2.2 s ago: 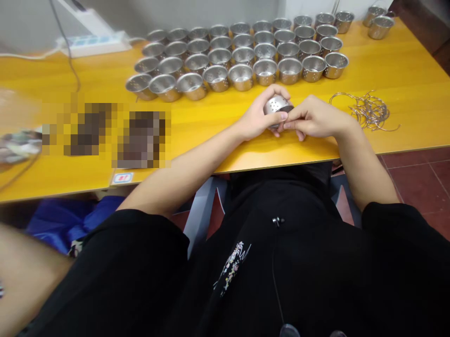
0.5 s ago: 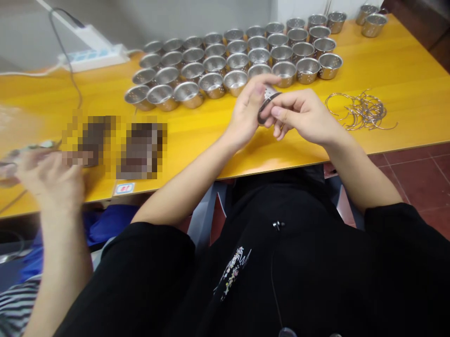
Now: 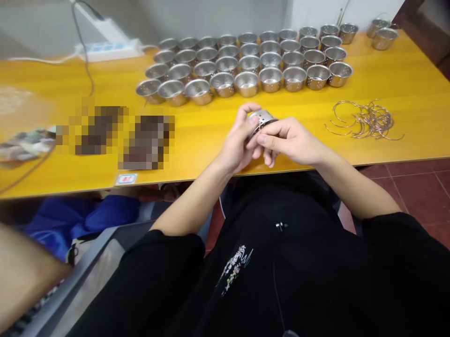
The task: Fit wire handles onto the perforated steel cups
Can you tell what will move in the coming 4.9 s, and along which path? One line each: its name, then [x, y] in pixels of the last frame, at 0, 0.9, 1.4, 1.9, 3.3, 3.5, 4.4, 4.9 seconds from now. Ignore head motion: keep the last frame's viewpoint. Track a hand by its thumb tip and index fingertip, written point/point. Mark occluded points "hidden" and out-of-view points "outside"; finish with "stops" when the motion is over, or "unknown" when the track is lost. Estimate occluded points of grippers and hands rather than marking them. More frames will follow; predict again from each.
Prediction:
perforated steel cup: [261, 124] [258, 125] [257, 123] [258, 124] [277, 131] [276, 131] [273, 129] [263, 120]
left hand: [253, 108]/[262, 113] [256, 113]/[258, 113] [266, 124]/[256, 108] [267, 124]/[258, 112] [167, 135]/[139, 125] [180, 135]/[132, 108] [281, 141]/[280, 122] [265, 113]/[268, 107]
right hand: [246, 141]/[247, 149] [250, 137]/[259, 144] [250, 141]/[260, 150] [253, 139]/[262, 151] [269, 116]/[267, 128] [265, 116]/[269, 128] [263, 116]/[269, 130] [256, 113]/[264, 127]

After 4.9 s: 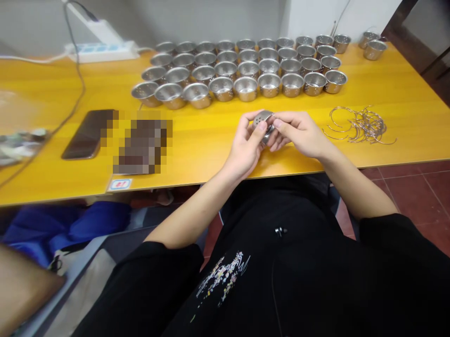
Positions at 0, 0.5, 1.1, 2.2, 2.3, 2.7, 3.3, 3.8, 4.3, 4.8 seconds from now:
perforated steel cup: [264, 124] [255, 127] stops
left hand: [266, 118]/[268, 112] [271, 127]/[258, 109] [266, 138]/[248, 109] [261, 136]/[244, 105] [262, 136]/[245, 105] [266, 136]/[250, 107] [266, 137]/[250, 107] [256, 128]/[258, 108] [261, 134]/[249, 106] [262, 134]/[248, 107]
right hand: [258, 118]/[265, 132] [254, 127]/[265, 144] [259, 141]/[265, 152] [253, 148]/[261, 156] [253, 148]/[261, 156] [253, 150]/[264, 158] [255, 150]/[262, 157] [260, 133]/[263, 145] [256, 142]/[264, 154] [253, 144]/[259, 155]

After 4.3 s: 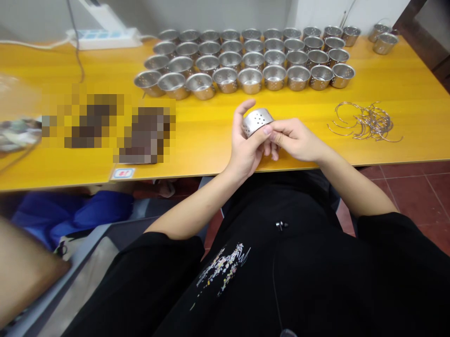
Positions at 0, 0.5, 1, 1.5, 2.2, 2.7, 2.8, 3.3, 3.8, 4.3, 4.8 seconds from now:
left hand: [264, 127]/[253, 99] [265, 128]/[252, 100] [266, 128]/[253, 103] [266, 129]/[251, 100] [267, 127]/[255, 109] [269, 129]/[256, 109] [269, 129]/[256, 109] [270, 130]/[259, 109] [270, 130]/[258, 106] [272, 132]/[258, 109] [269, 131]/[256, 110]

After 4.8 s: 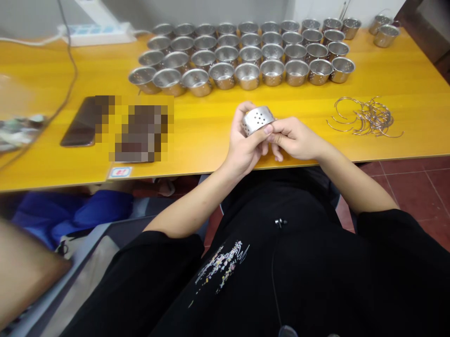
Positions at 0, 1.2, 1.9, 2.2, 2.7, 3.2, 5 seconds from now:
left hand: [267, 127]/[254, 106] [267, 128]/[253, 105] [267, 125]/[254, 103] [266, 125]/[255, 100] [258, 117]/[257, 103] [262, 119]/[258, 104] [293, 142]/[279, 106]
right hand: [257, 137]/[266, 150] [255, 138]/[264, 151] [256, 137]/[265, 148] [256, 137]/[264, 148] [262, 108]/[273, 110] [265, 110]/[272, 107] unknown

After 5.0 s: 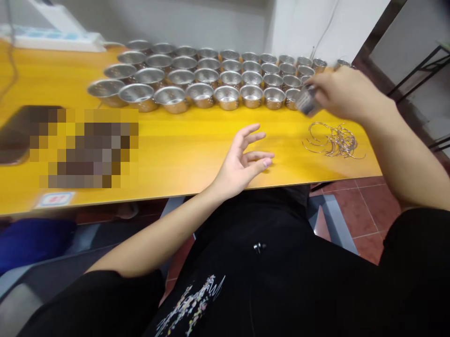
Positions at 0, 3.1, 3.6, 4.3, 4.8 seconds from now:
perforated steel cup: [313, 101] [313, 101] [313, 101] [329, 92] [262, 156]
left hand: [271, 164]/[258, 129] [270, 170]/[268, 141] [271, 171]/[275, 149] [272, 172]/[269, 143] [281, 181]/[269, 144]

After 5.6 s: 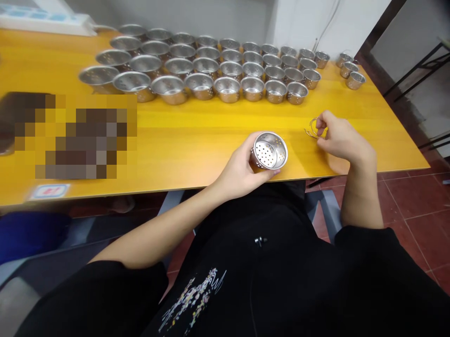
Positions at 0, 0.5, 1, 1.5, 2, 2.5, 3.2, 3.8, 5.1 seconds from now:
perforated steel cup: [269, 154] [269, 153] [270, 154] [270, 154] [268, 153] [269, 154] [262, 131] [255, 119] [255, 118]
curved wire handle: [312, 126] [308, 136] [304, 136] [304, 122] [293, 134] [285, 105] [277, 83] [267, 109] [266, 110]
left hand: [280, 173]/[274, 137] [280, 173]/[274, 137] [281, 174]/[275, 137] [279, 173]/[275, 137] [278, 172]/[273, 137] [277, 173]/[272, 136] [253, 151]/[269, 126] [252, 140]/[262, 122] [261, 138]/[258, 115]
right hand: [318, 143]/[317, 131] [314, 147]/[311, 136] [309, 147]/[309, 139] [299, 137]/[320, 126] [290, 144]/[311, 134] [278, 111]/[290, 97] [270, 91]/[279, 83] [260, 108]/[268, 102] [266, 110]/[269, 111]

